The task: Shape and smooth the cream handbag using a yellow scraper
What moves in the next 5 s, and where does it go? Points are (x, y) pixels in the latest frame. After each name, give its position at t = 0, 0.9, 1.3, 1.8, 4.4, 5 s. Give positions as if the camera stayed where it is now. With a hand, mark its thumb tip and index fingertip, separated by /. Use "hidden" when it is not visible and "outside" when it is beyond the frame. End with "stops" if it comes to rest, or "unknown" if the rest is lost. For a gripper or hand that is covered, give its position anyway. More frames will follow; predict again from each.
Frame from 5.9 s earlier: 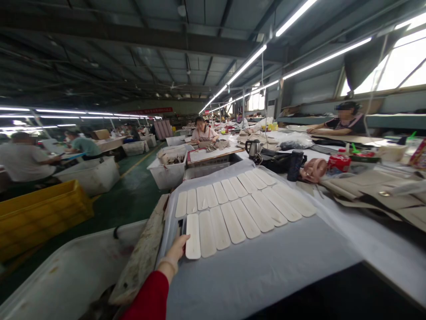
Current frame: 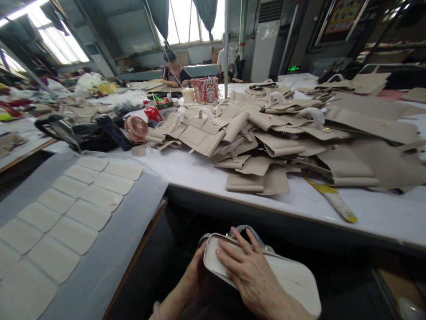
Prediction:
cream handbag: (256, 277) (261, 274) (263, 272) (260, 269) outside (252, 264)
white base panel with beige divider: (263, 276) (266, 273) (267, 270) (264, 268) (273, 274) (257, 268)

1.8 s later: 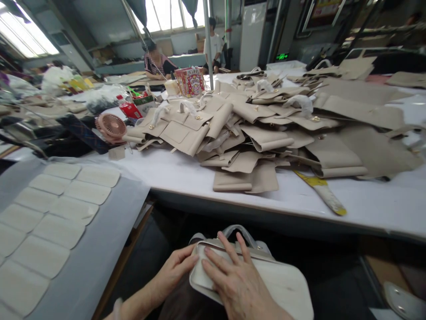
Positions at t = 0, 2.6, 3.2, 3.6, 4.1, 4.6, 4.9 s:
cream handbag: (248, 280) outside (243, 280) (235, 282) (254, 292) (253, 290) (251, 283)
white base panel with beige divider: (252, 281) (261, 289) (243, 283) (235, 282) (256, 294) (255, 292) (253, 284)
left hand: (201, 255)/(210, 245) outside/(316, 313) (298, 311)/(307, 318) (304, 309)/(301, 311) (305, 281)/(314, 290) (299, 278)/(307, 283) (267, 266)/(289, 263)

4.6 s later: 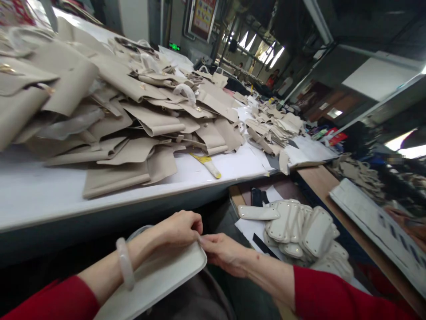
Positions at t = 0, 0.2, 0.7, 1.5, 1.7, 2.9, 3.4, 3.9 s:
cream handbag: (156, 280) (154, 274) (158, 285) (148, 284) (148, 288) (152, 266) (150, 270) (149, 279)
white base panel with beige divider: (158, 280) (156, 274) (158, 283) (151, 282) (150, 287) (155, 268) (151, 272) (149, 281)
left hand: (196, 237)/(202, 235) (168, 247)/(188, 230) (124, 280)/(135, 254) (157, 267)/(165, 246) (154, 270)/(162, 238) (178, 245)/(194, 231) (173, 255)/(190, 233) (178, 256)/(188, 235)
right hand: (200, 240)/(196, 252) (194, 243)/(197, 253) (207, 243)/(200, 229) (189, 225)/(187, 231) (182, 240)/(179, 243) unknown

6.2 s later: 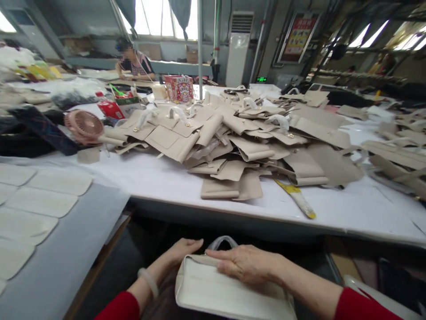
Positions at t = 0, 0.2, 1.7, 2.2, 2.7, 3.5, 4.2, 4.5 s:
cream handbag: (230, 286) (234, 292) (232, 317) (235, 295) (228, 308) (231, 314) (230, 310) (230, 308)
white base panel with beige divider: (230, 292) (234, 298) (233, 314) (235, 296) (229, 305) (231, 313) (233, 306) (233, 306)
left hand: (208, 238)/(207, 247) (209, 257)/(210, 261) outside (279, 319)/outside outside outside outside outside/(202, 317)
right hand: (219, 268)/(208, 254) (254, 274)/(238, 263) unknown

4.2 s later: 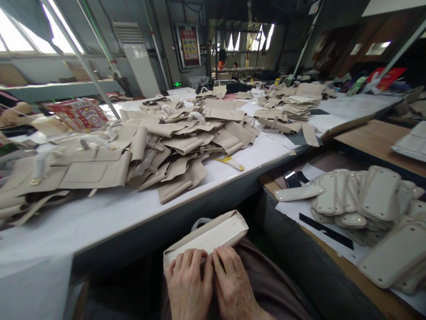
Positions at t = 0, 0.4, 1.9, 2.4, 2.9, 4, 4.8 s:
cream handbag: (205, 247) (205, 246) hidden (224, 228) (231, 212) (219, 229) (219, 227)
white base panel with beige divider: (206, 244) (206, 243) hidden (227, 230) hidden (220, 230) (222, 229)
yellow scraper: (231, 163) (231, 163) (231, 163) (231, 163) (231, 163) (263, 248) (256, 246)
left hand: (208, 259)/(208, 260) (193, 269)/(190, 267) unknown
right hand: (222, 275)/(212, 254) (208, 286)/(198, 264) (256, 227)/(251, 226) unknown

